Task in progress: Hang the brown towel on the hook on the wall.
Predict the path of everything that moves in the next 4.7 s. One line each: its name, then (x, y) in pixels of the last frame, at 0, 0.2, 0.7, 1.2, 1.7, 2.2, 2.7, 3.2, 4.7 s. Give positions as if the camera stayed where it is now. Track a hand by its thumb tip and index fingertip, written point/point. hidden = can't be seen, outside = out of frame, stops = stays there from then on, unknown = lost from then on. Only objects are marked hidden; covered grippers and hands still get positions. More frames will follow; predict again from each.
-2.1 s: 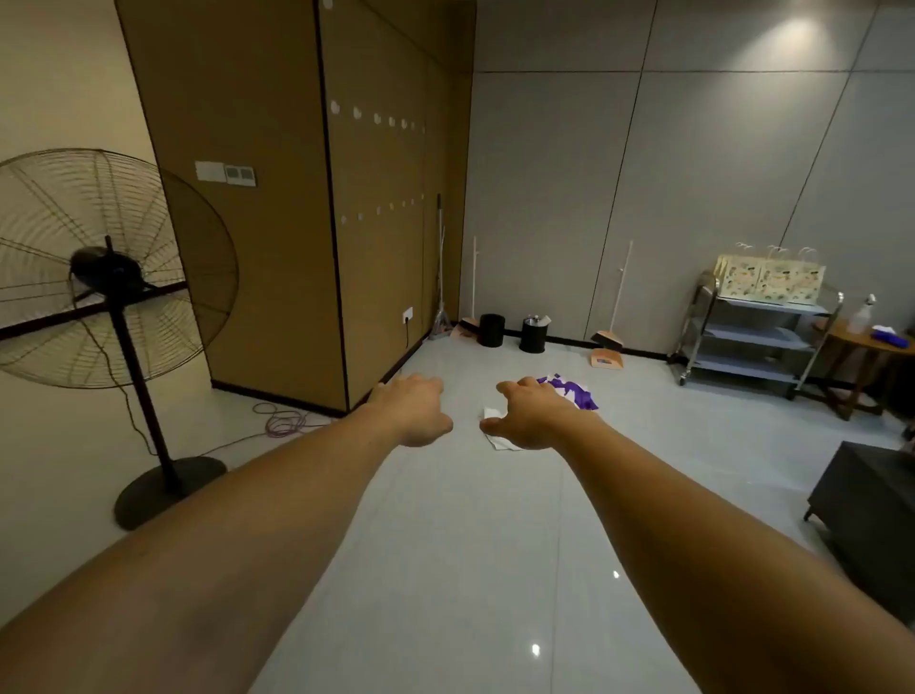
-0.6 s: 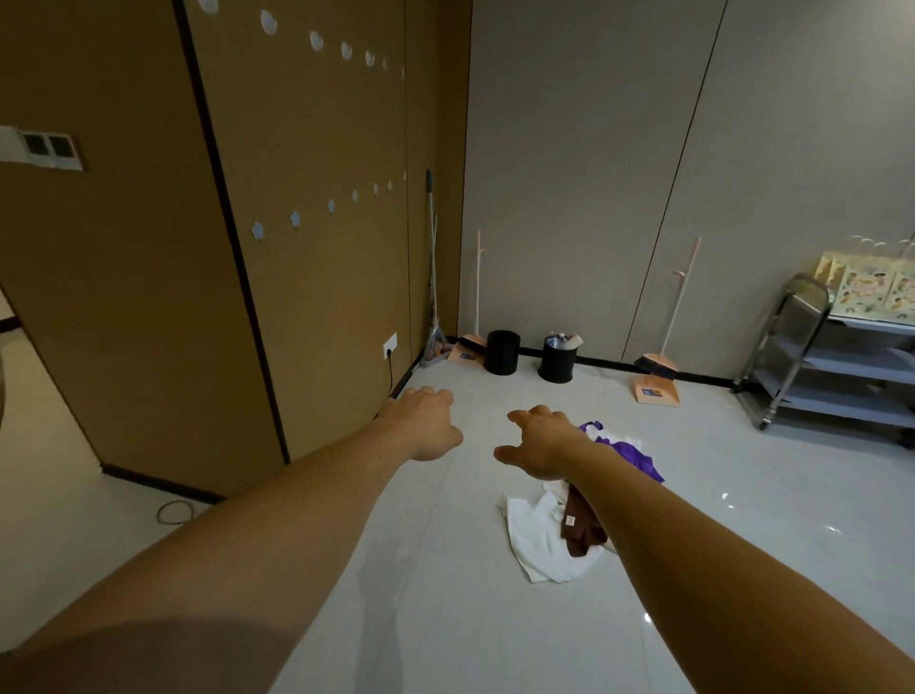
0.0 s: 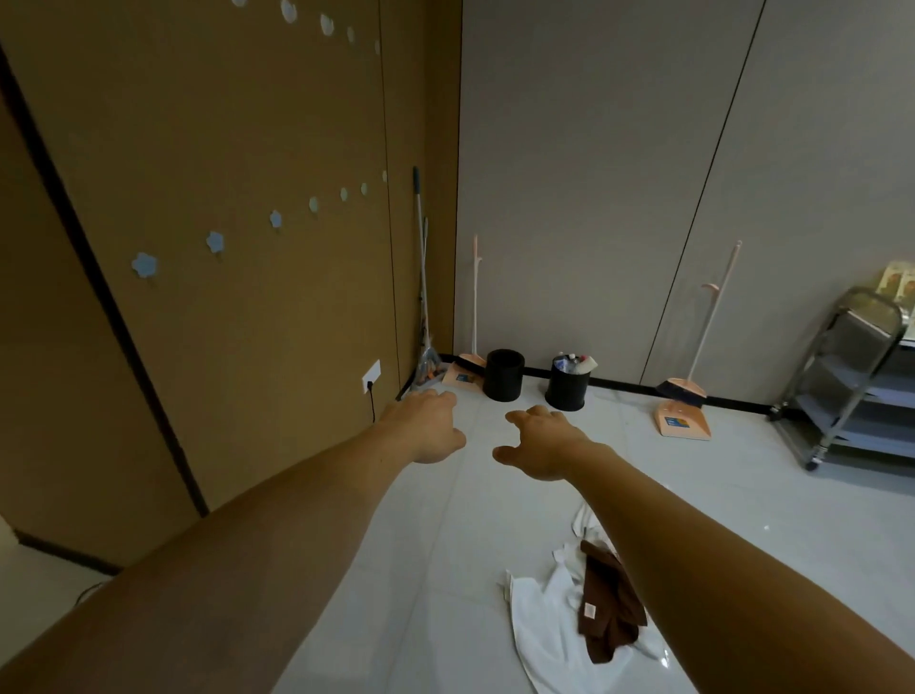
brown towel: (609, 604) (609, 604) (609, 604) (609, 604) (609, 604) (609, 604) (605, 605) (599, 541) (522, 335)
left hand: (461, 434)/(452, 402) (473, 395)/(463, 373) (478, 336)/(477, 322) (519, 357)/(520, 348) (563, 429)/(565, 428) (585, 510)/(587, 508) (589, 560)/(590, 557) (609, 535)/(610, 527) (519, 290)/(520, 293)
right hand: (491, 453)/(507, 413) (501, 415)/(514, 385) (499, 350)/(514, 336) (536, 368)/(549, 363) (577, 440)/(587, 440) (598, 529)/(604, 535) (624, 593)/(628, 596) (614, 511)/(611, 520) (555, 283)/(556, 295)

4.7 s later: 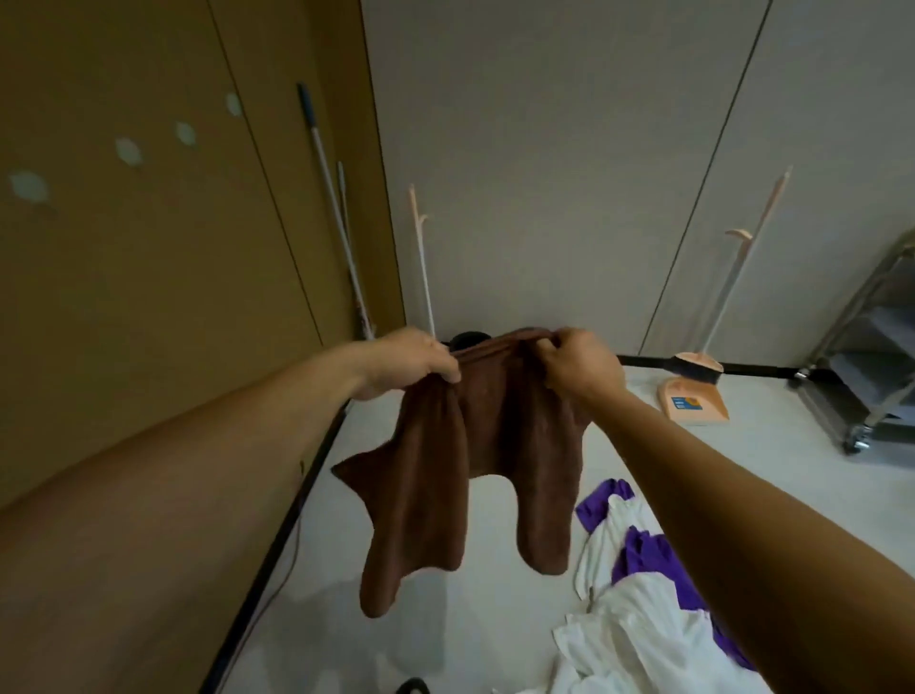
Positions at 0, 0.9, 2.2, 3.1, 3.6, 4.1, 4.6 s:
brown towel: (479, 436) (137, 443) (83, 488) (111, 496) (94, 490) outside outside
left hand: (460, 379)/(461, 393) (100, 273)/(150, 303) outside outside outside outside outside
right hand: (538, 338)/(540, 357) (308, 394)/(315, 427) (258, 299)/(260, 284) (221, 321)/(240, 301) (204, 323)/(230, 318) outside outside

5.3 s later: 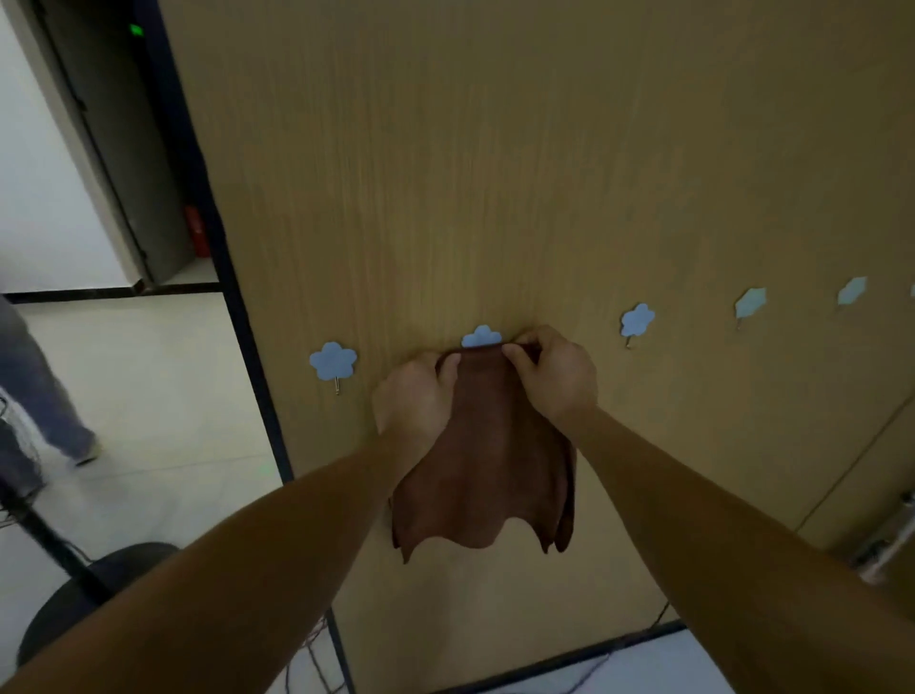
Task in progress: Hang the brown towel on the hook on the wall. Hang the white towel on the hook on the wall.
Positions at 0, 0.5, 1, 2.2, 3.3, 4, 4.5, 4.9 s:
brown towel: (483, 451) (479, 474) (488, 485) (483, 474) (487, 482) stops
left hand: (452, 348)/(445, 365) (472, 383)/(465, 398) (476, 414)/(472, 397) (433, 520)/(419, 472) (471, 489)/(447, 412) outside unknown
right hand: (510, 342)/(518, 343) (494, 379)/(501, 389) (493, 412)/(489, 375) (493, 448)/(500, 414) (531, 508)/(556, 448) outside unknown

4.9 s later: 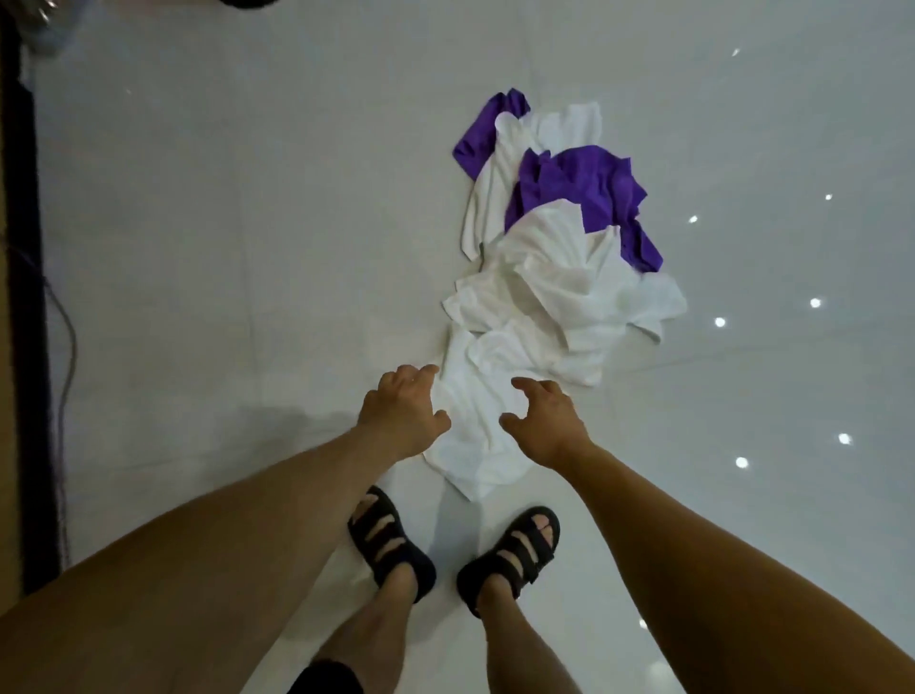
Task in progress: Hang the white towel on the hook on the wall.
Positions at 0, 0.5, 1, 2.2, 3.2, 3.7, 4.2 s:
left hand: (445, 409)/(430, 362) (455, 440)/(449, 412) (410, 392)/(396, 373) unknown
right hand: (505, 414)/(516, 377) (491, 465)/(507, 462) (477, 448)/(474, 448) unknown

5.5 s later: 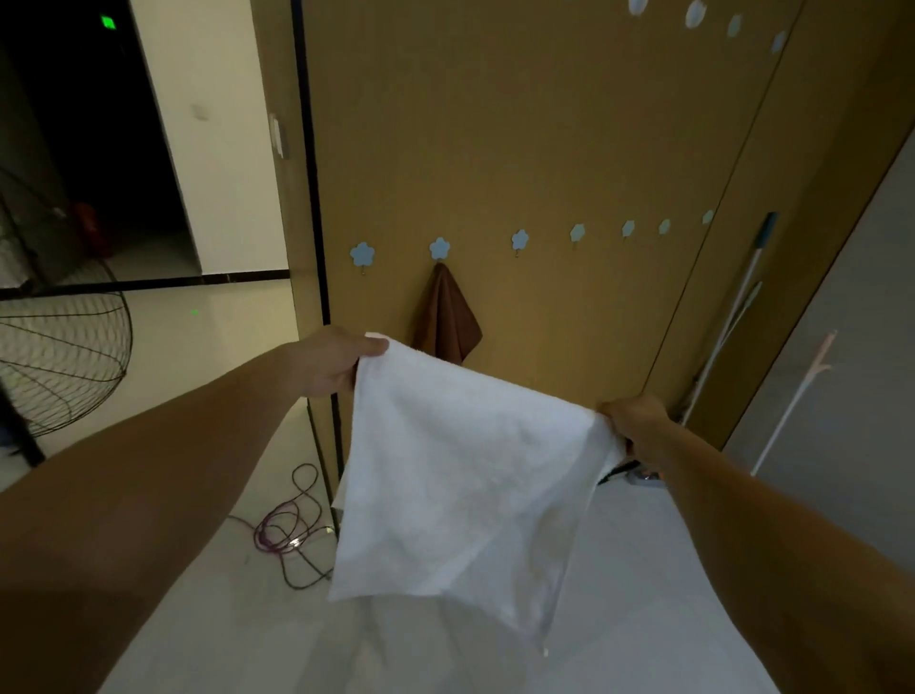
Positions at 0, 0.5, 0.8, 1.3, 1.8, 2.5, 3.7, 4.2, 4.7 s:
white towel: (465, 479) (478, 409) (477, 419) (472, 454) (475, 453) (494, 428) (379, 340) (374, 318) (374, 341)
left hand: (389, 346)/(383, 349) (373, 319)/(381, 315) (361, 306)/(358, 304) (328, 350)/(334, 353) (376, 411)/(368, 407) (368, 354)/(358, 356) (350, 276)/(342, 298) (340, 260)/(332, 280) (358, 286)/(346, 301)
right hand: (599, 405)/(605, 421) (588, 350)/(582, 357) (593, 359)/(587, 370) (567, 373)/(563, 345) (579, 379)/(570, 367) (553, 361)/(574, 364) (395, 285)/(411, 300) (377, 259)/(381, 272) (366, 280)/(380, 305)

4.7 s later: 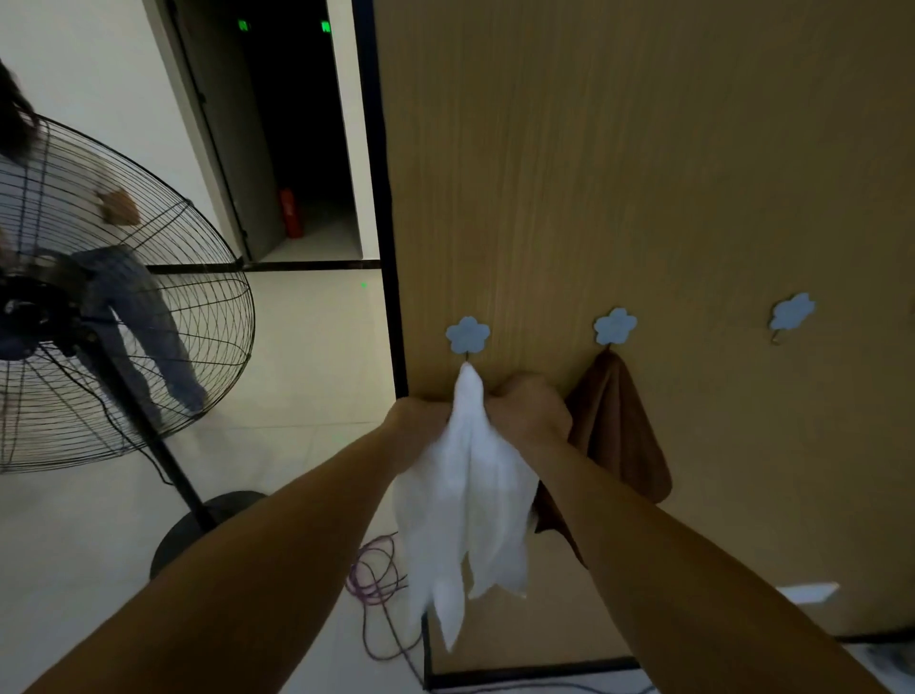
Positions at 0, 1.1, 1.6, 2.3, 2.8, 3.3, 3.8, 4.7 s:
white towel: (463, 501) (469, 485) (455, 489) (469, 500) (449, 535) (443, 553) hidden hidden
left hand: (457, 379)/(439, 392) (436, 540)/(431, 479) (425, 466)/(414, 431) (476, 444)/(449, 418) (461, 482)/(426, 421) outside unknown
right hand: (469, 375)/(491, 411) (504, 506)/(510, 463) (473, 440)/(508, 389) (475, 441)/(482, 413) (497, 504)/(532, 460) outside unknown

